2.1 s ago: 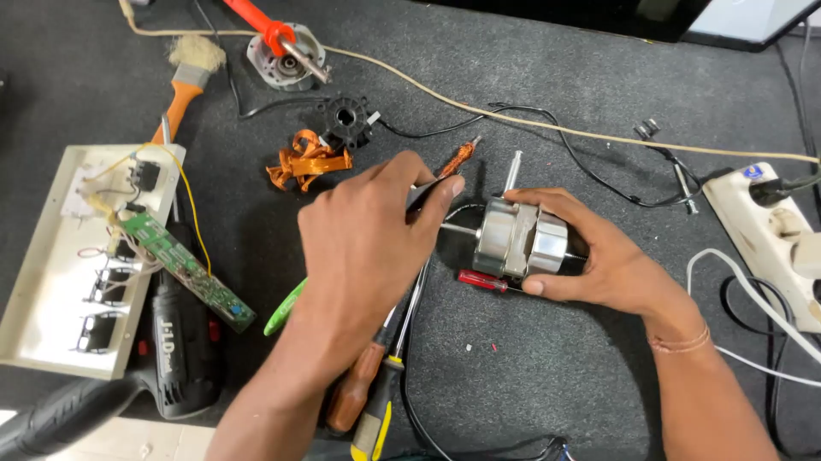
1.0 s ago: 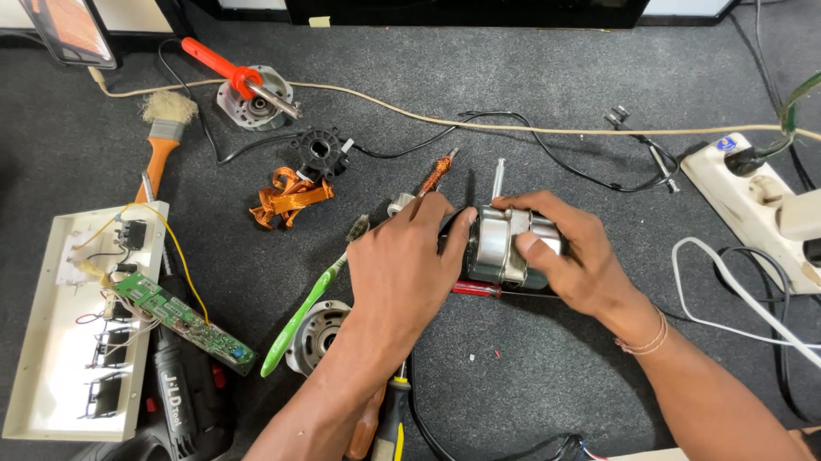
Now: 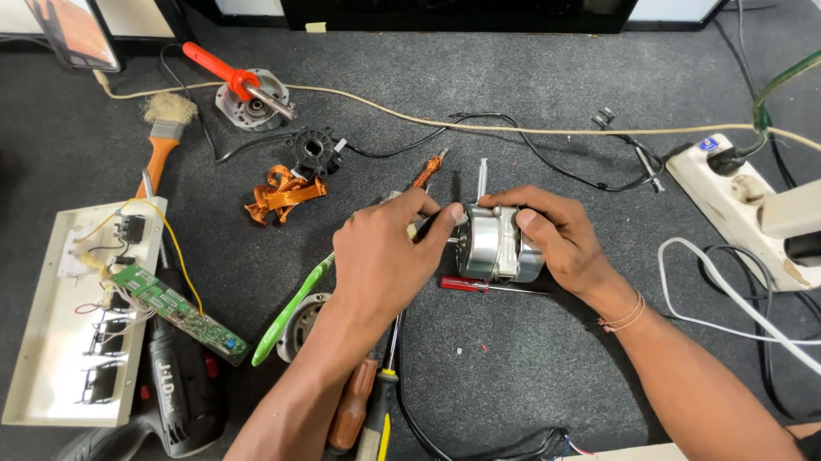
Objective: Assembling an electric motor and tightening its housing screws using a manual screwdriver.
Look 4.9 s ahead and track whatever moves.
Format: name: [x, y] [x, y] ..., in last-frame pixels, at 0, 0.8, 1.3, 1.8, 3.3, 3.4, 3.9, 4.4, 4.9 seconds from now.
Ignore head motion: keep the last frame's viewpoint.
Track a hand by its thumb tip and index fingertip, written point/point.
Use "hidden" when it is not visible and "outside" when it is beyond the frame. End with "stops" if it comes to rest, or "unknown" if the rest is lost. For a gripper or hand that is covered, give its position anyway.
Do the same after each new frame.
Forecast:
small knife with tan handle: [425, 228] [421, 228] [384, 197] [382, 182] hidden [366, 168] [365, 173] [365, 180] [364, 186]
rotor with copper-wrapped shaft: [421, 178] [421, 178] [421, 178] [421, 178] [421, 178] [421, 178] [404, 190] [415, 199] [424, 190]
left hand: [447, 211]/[435, 222] [450, 206]/[432, 211] [401, 181]/[391, 188] [389, 184]/[379, 179] [362, 186]/[359, 175] [371, 178]/[369, 169] [420, 201]/[403, 196] [425, 187]/[425, 185] [437, 221]/[425, 227]
right hand: [521, 210]/[488, 206] [514, 203]/[479, 196] [514, 202]/[479, 194] [513, 201]/[478, 193] [510, 205]/[476, 198] [510, 203]/[474, 197] [508, 202]/[471, 194] [512, 202]/[476, 197] [513, 200]/[477, 197]

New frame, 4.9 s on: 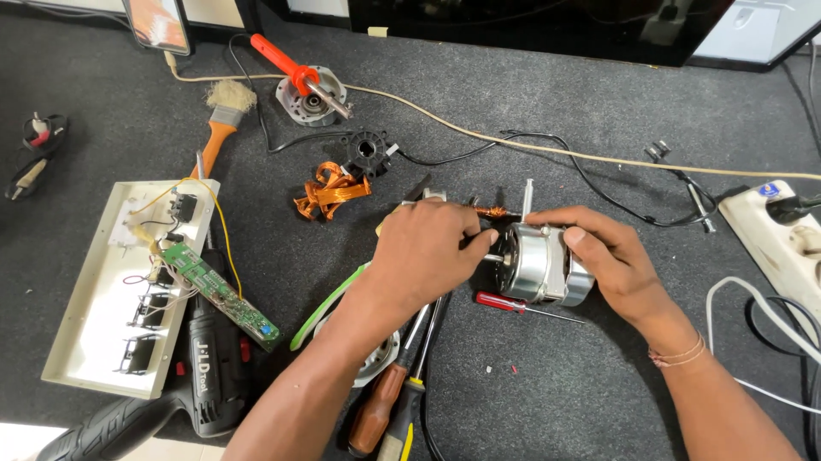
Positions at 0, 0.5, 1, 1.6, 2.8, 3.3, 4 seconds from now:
silver electric motor: [544, 264] [550, 259] [561, 249] [559, 235] [556, 215] [554, 218] [557, 207]
small red-handled screwdriver: [523, 306] [523, 306] [523, 306] [523, 306] [523, 306] [523, 306] [516, 272]
left hand: [484, 236]/[470, 240] [497, 236]/[480, 235] [512, 235]/[497, 220] [519, 230]/[509, 218] [510, 219]/[524, 202] [520, 235]/[543, 220] [521, 283]/[496, 275]
right hand: [568, 225]/[529, 217] [567, 216]/[541, 209] [596, 210]/[556, 186] [534, 278]/[560, 199] [546, 244]/[575, 182] [551, 249]/[572, 184] [548, 231]/[589, 178]

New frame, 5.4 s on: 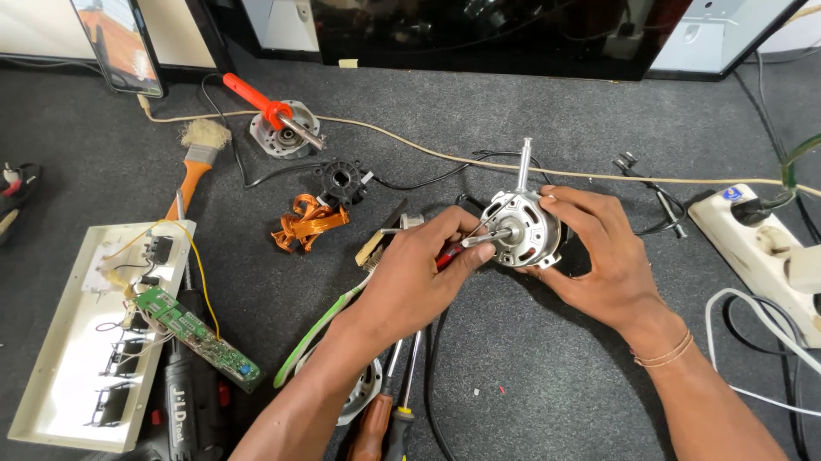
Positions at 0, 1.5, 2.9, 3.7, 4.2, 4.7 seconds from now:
small red-handled screwdriver: [462, 243] [512, 268] [514, 230] [501, 239] stops
left hand: [489, 248]/[482, 237] [509, 290]/[508, 278] [487, 250]/[477, 231] [478, 242]/[465, 183] [477, 239]/[468, 195] [474, 242]/[466, 198]
right hand: [518, 255]/[540, 196] [562, 262]/[563, 262] [575, 269]/[547, 264] [550, 278]/[523, 274] [534, 286]/[511, 283] [532, 289]/[505, 288]

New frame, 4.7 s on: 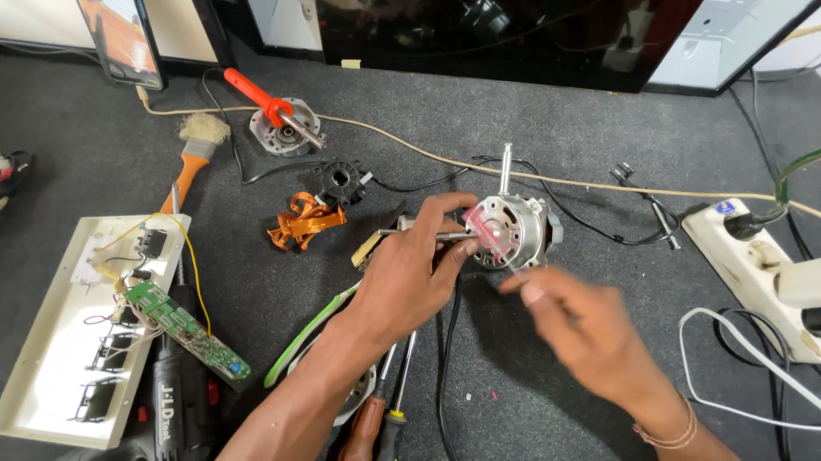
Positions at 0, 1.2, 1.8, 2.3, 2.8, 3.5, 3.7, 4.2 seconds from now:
small red-handled screwdriver: [495, 247] [515, 234] [539, 224] [495, 257] [495, 246] [534, 232] [494, 246] [486, 266]
left hand: [473, 247]/[467, 202] [469, 247]/[463, 194] [471, 247]/[463, 198] [457, 249]/[463, 195] [470, 248]/[465, 201] [469, 247]/[464, 201] [466, 247]/[464, 202] [439, 247]/[467, 211]
right hand: [530, 295]/[503, 294] [546, 285]/[518, 272] [551, 279]/[520, 271] [533, 291]/[505, 279] [526, 288]/[502, 279] [535, 291]/[507, 285] [521, 294]/[494, 290] [523, 299]/[515, 278]

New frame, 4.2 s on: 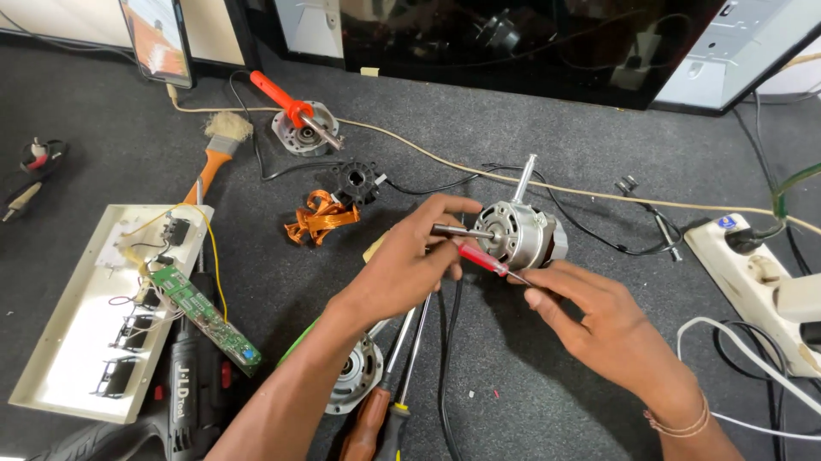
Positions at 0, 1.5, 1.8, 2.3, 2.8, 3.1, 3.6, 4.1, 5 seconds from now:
silver electric motor: [518, 237] [523, 241] [522, 240] [524, 239] [527, 244] [526, 244] [535, 253] [552, 259] [574, 251]
small red-handled screwdriver: [495, 266] [501, 306] stops
left hand: [450, 246]/[479, 214] [478, 251]/[505, 247] [488, 249]/[501, 240] [474, 251]/[491, 244] [482, 270]/[495, 256] [480, 268]/[498, 260] [515, 288]/[515, 266] [513, 290]/[502, 245] [508, 283]/[507, 276]
right hand: [530, 300]/[522, 280] [508, 281]/[543, 207] [511, 278]/[540, 206] [516, 278]/[544, 205] [518, 283]/[550, 203] [509, 293]/[554, 200] [533, 266]/[559, 205] [595, 238]/[557, 215] [607, 208]/[557, 201]

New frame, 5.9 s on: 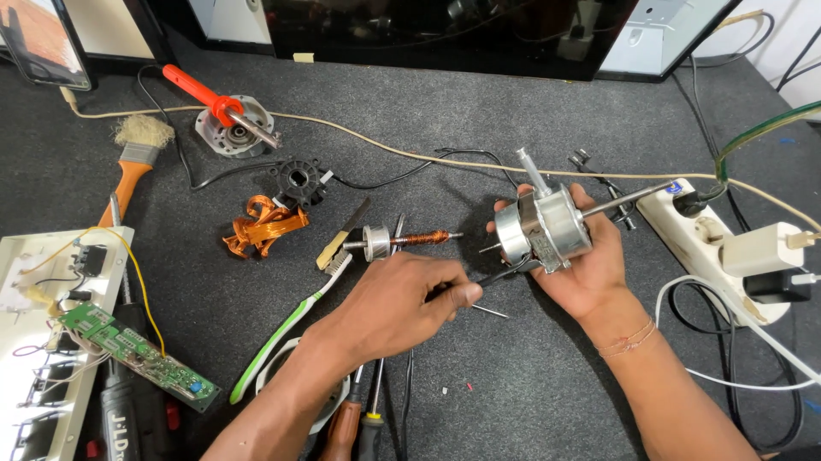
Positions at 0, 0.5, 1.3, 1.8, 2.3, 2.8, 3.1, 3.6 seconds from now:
silver electric motor: [543, 230] [513, 228] [463, 270] [464, 265] [468, 265] [479, 277] [447, 301] [473, 348]
left hand: [468, 286]/[463, 306] [496, 308]/[463, 212] [440, 296]/[463, 220] [476, 318]/[462, 213] [494, 316]/[473, 204] [473, 272]/[473, 223] [438, 245]/[466, 250] [483, 347]/[475, 321]
right hand: [570, 184]/[518, 188] [570, 207]/[508, 204] [467, 300]/[474, 219] [468, 316]/[484, 212] [463, 307]/[488, 219] [483, 343]/[500, 244] [511, 283]/[486, 287] [506, 351]/[431, 264]

